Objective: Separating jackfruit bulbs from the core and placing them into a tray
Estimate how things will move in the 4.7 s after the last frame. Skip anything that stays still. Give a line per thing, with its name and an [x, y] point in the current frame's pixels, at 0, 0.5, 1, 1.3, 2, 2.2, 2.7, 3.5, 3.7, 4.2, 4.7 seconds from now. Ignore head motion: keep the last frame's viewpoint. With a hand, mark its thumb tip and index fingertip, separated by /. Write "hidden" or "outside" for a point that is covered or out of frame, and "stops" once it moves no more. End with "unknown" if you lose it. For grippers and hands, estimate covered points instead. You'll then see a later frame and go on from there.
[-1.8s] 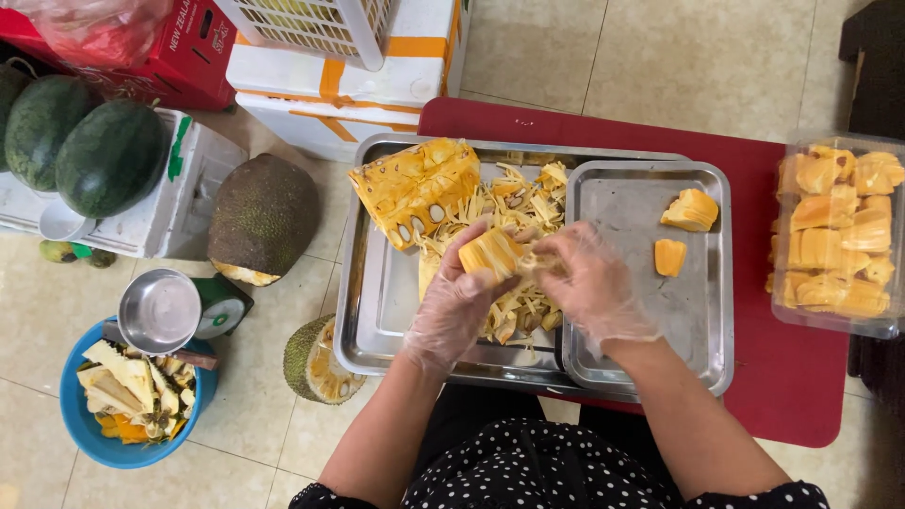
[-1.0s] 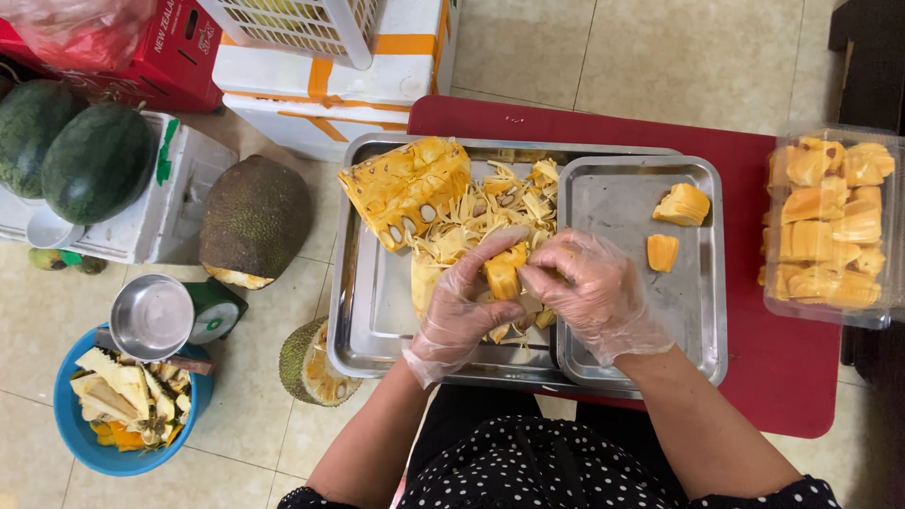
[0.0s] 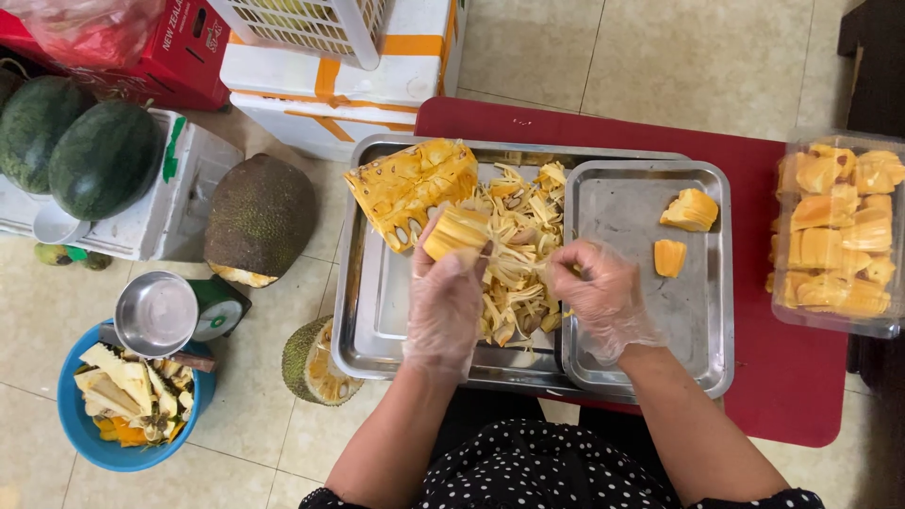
ridged yellow jackfruit bulb: [457, 236] [459, 241] [479, 253] [481, 254] [493, 265] [503, 274] [510, 286] [510, 291] [511, 296] [499, 280] [486, 268]
left hand: [463, 259]/[444, 214] [444, 248]/[447, 228] [479, 268]/[474, 225] [486, 271]/[480, 227] [506, 292]/[491, 233] [525, 301]/[505, 242] [531, 317]/[519, 259] [524, 311]/[539, 262] [524, 311]/[542, 267] [519, 313]/[514, 253] [483, 292]/[480, 242]
right hand: [548, 268]/[553, 271] [542, 248]/[538, 237] [513, 254]/[510, 241] [521, 257]/[515, 252] [538, 258]/[539, 262] [522, 264]/[535, 270] [527, 274]/[541, 277] [528, 280]/[538, 278] [531, 283]/[539, 282] [532, 286]/[542, 281] [514, 278]/[527, 280]

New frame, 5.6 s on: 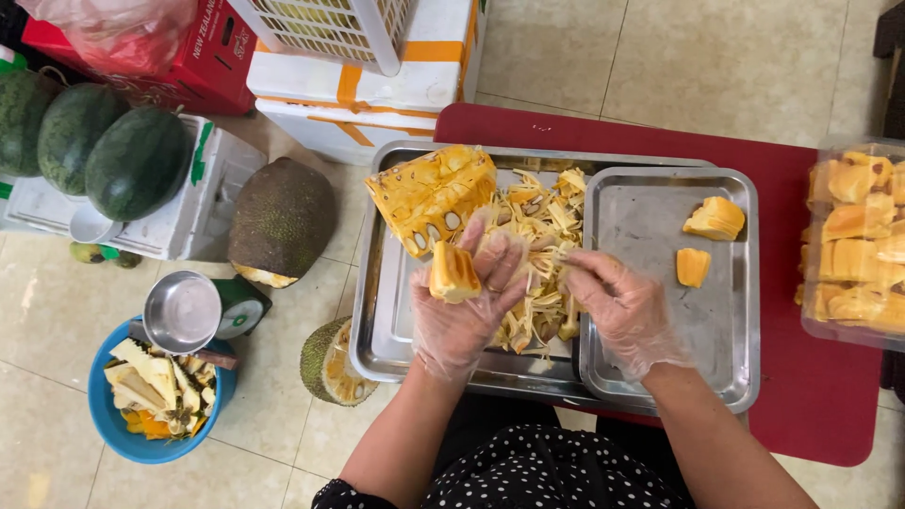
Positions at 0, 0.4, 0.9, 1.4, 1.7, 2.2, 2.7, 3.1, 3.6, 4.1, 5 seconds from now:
ridged yellow jackfruit bulb: [452, 273] [453, 274] [429, 274] [462, 281] [470, 279] [466, 299] [503, 283] [526, 287] [443, 284] [455, 285] [465, 273]
left hand: [432, 273]/[476, 218] [431, 285]/[465, 223] [407, 281]/[435, 221] [444, 293]/[456, 238] [450, 291]/[462, 240] [444, 312]/[460, 255] [487, 297]/[494, 248] [519, 299]/[514, 255] [423, 297]/[434, 246] [438, 297]/[439, 252] [450, 285]/[432, 243]
right hand: [568, 278]/[566, 263] [567, 260]/[565, 251] [539, 290]/[538, 231] [501, 314]/[531, 245] [547, 312]/[563, 251] [535, 322]/[543, 255] [561, 331]/[568, 282] [588, 340]/[593, 283] [546, 350]/[536, 280] [511, 328]/[504, 281] [476, 312]/[490, 228]

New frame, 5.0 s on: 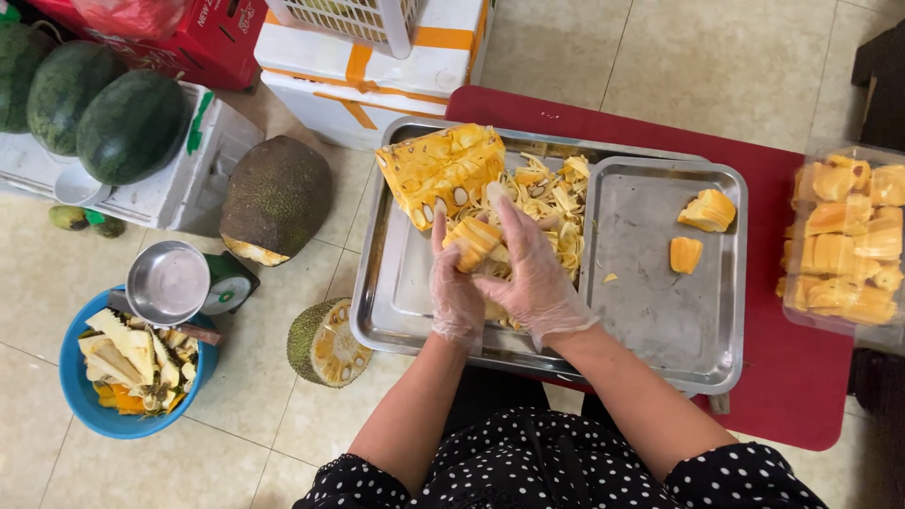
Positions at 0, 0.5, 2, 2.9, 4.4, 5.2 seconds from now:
ridged yellow jackfruit bulb: [471, 243] [468, 237] [776, 277] [721, 250] stops
yellow jackfruit bulb with pale fibres: [489, 242] [489, 242] [489, 242] [489, 242] [489, 242] [478, 197]
left hand: [458, 251]/[440, 213] [433, 233]/[450, 204] [484, 227]/[482, 208] [472, 250]/[467, 225] [459, 236]/[464, 212] [491, 207]/[476, 175]
right hand: [482, 277]/[505, 192] [515, 253]/[519, 223] [777, 287]/[798, 278] [704, 271]/[713, 260] [527, 252]/[526, 244] [553, 281]/[561, 276]

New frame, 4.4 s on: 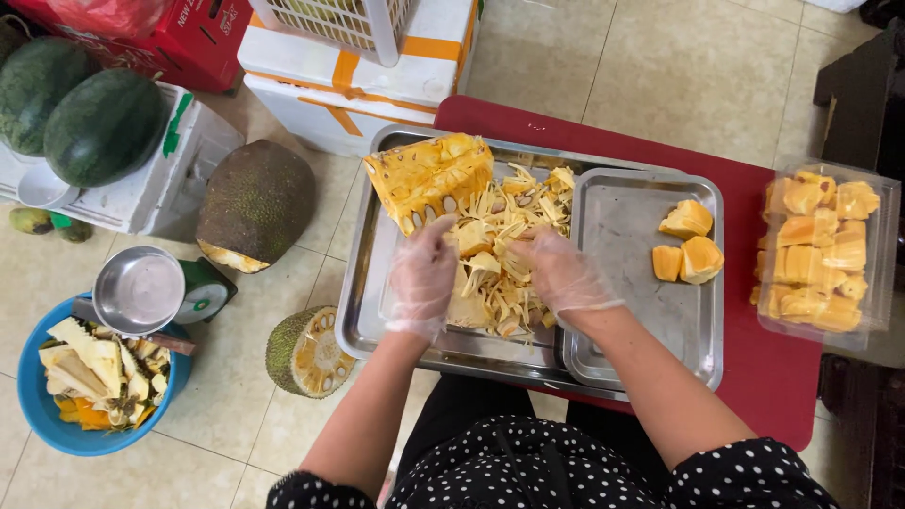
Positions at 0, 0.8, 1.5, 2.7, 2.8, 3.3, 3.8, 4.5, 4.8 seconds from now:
yellow jackfruit bulb with pale fibres: [472, 238] [470, 204] [515, 259] [517, 263] [518, 263] [524, 254] [517, 256] stops
left hand: [450, 243]/[456, 219] [482, 215]/[467, 182] [509, 234]/[508, 220] [537, 293]/[508, 229] [538, 293]/[509, 229] [538, 286]/[507, 211] [537, 285]/[499, 222] [553, 286]/[510, 226] [546, 283]/[504, 224]
right hand: [518, 259]/[517, 251] [543, 288]/[550, 283] [532, 261]/[530, 238] [540, 268]/[547, 253] [544, 268]/[547, 255] [572, 255]/[571, 246] [542, 254]/[549, 258] [547, 254]/[551, 256] [540, 258]/[548, 251]

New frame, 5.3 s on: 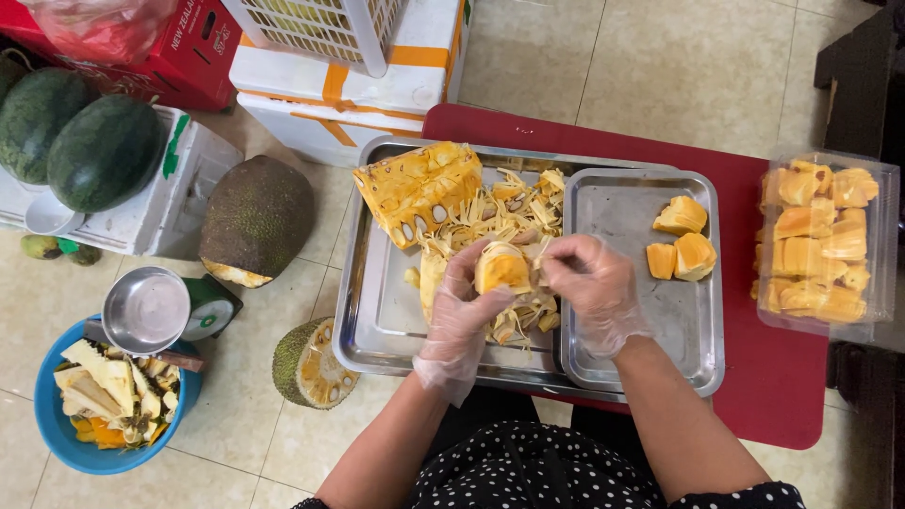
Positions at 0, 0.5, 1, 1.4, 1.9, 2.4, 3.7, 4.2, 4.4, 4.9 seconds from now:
left hand: [523, 293]/[489, 240] [492, 287]/[489, 250] [490, 278]/[499, 238] [503, 277]/[504, 238] [507, 272]/[501, 240] [501, 269]/[484, 250] [506, 283]/[479, 252] [512, 280]/[485, 252] [519, 282]/[489, 253] [522, 309]/[498, 236]
right hand: [546, 263]/[547, 262] [532, 262]/[526, 251] [526, 275]/[524, 254] [525, 275]/[527, 268] [535, 241]/[538, 247] [515, 267]/[522, 261] [521, 269]/[525, 277] [521, 267]/[527, 275] [521, 269]/[528, 277] [535, 241]/[548, 265]

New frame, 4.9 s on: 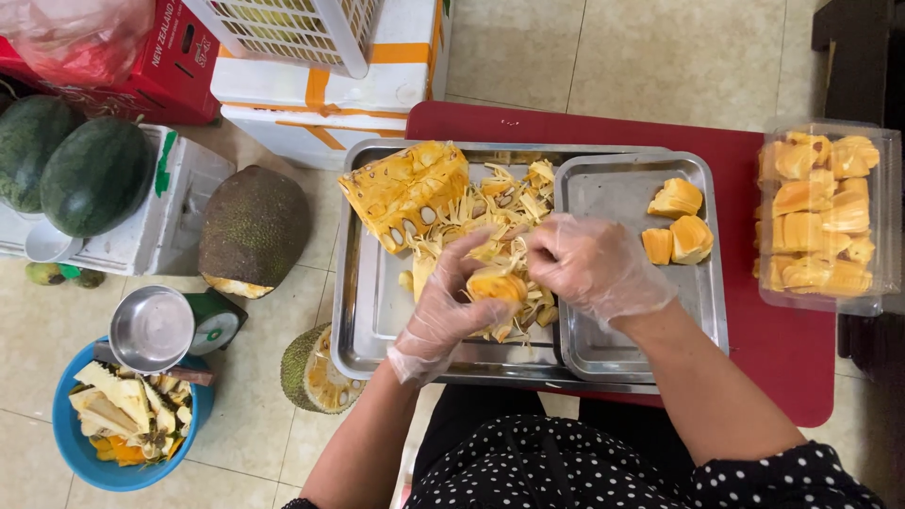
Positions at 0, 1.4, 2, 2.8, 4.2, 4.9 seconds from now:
yellow jackfruit bulb with pale fibres: [495, 288] [491, 284] [489, 274] [501, 284] [435, 249] [442, 268]
left hand: [512, 312]/[485, 237] [524, 326]/[478, 224] [522, 315]/[456, 211] [519, 307]/[482, 221] [410, 240]/[445, 230] [418, 264]/[446, 253]
right hand: [523, 240]/[537, 264] [507, 285]/[507, 283] [523, 279]/[517, 275] [522, 282]/[530, 284] [542, 273]/[540, 259] [536, 290]/[539, 280]

